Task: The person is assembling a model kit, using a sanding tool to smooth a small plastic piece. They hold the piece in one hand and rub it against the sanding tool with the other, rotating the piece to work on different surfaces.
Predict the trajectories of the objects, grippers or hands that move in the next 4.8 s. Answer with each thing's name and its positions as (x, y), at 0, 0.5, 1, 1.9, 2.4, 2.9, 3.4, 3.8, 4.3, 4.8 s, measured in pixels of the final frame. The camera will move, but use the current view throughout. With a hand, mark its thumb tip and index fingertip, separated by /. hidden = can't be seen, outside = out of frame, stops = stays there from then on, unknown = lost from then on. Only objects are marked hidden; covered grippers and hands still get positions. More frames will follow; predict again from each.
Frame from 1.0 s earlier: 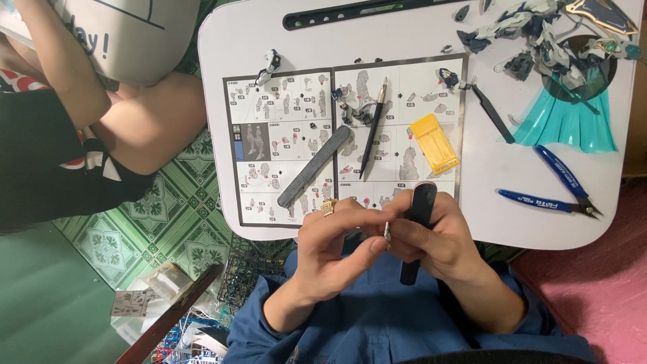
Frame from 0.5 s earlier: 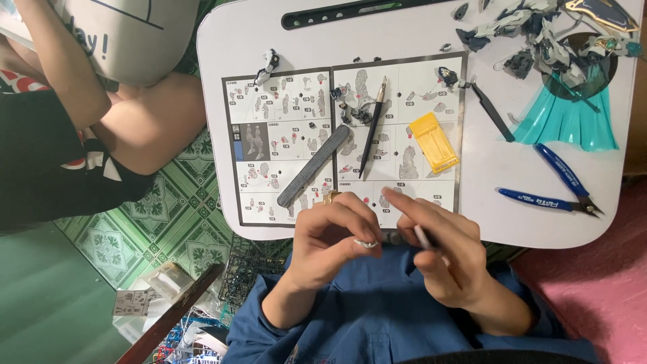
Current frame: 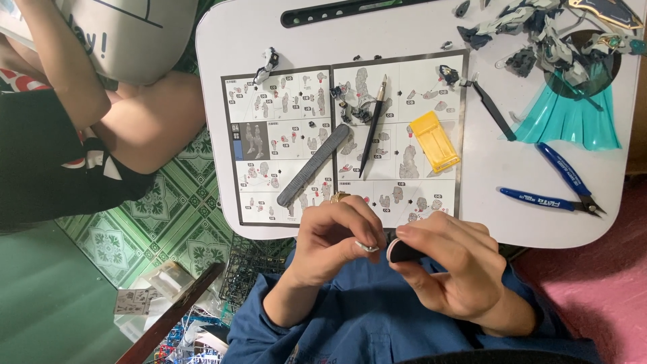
small white plastic model piece: (367, 247) (370, 248) (370, 244) (295, 229) (276, 250) (267, 266) (264, 273) (266, 272) (266, 273) (274, 274)
black sanding stick: (406, 250) (393, 250) (389, 246) (420, 164) stops
gray sanding stick: (314, 165) (314, 165) (314, 165) (314, 165) (346, 167) (390, 220) (401, 224) (401, 221) (403, 224) (403, 230)
left hand: (366, 246)/(369, 242) (371, 246)/(372, 243) (369, 243)/(371, 238) (301, 233)/(301, 229) (275, 251)/(278, 247) (264, 271)/(269, 265) (259, 279)/(275, 269) (265, 277)/(276, 269) (263, 278)/(273, 268) (273, 280)/(283, 272)
right hand: (397, 263)/(404, 232) (390, 264)/(395, 232) (387, 258)/(389, 228) (300, 196)/(285, 173) (317, 198)/(296, 181) (338, 256)/(314, 243) (345, 260)/(321, 251) (344, 261)/(321, 251) (350, 262)/(323, 253) (349, 270)/(322, 257)

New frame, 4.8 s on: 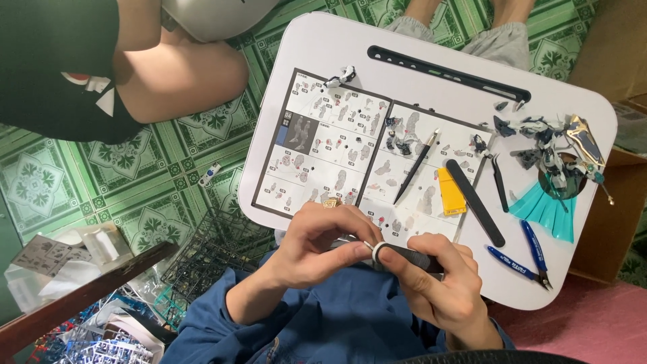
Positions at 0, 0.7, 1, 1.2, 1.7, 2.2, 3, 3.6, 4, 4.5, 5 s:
small white plastic model piece: (368, 246) (367, 250) (367, 250) (368, 252) (370, 253) (371, 254) (405, 221) (409, 221) (412, 231) (412, 240) (412, 249)
gray sanding stick: (408, 259) (407, 262) (407, 263) (405, 264) (404, 264) (402, 265) (430, 242) (434, 246) (438, 253) (431, 257) (474, 272)
left hand: (370, 250)/(373, 247) (369, 249)/(370, 249) (369, 252)/(370, 249) (374, 254)/(373, 252) (374, 254)/(375, 254) (376, 255)/(378, 254) (409, 225)/(411, 222) (408, 221)/(412, 219) (413, 231)/(413, 229) (415, 237)/(419, 238) (414, 248)/(417, 249)
right hand: (405, 268)/(387, 249) (402, 267)/(385, 253) (404, 268)/(384, 253) (402, 266)/(383, 253) (399, 269)/(383, 254) (399, 268)/(384, 256) (424, 251)/(416, 227) (429, 249)/(424, 231) (439, 259)/(428, 240) (435, 263)/(419, 240) (453, 264)/(456, 237)

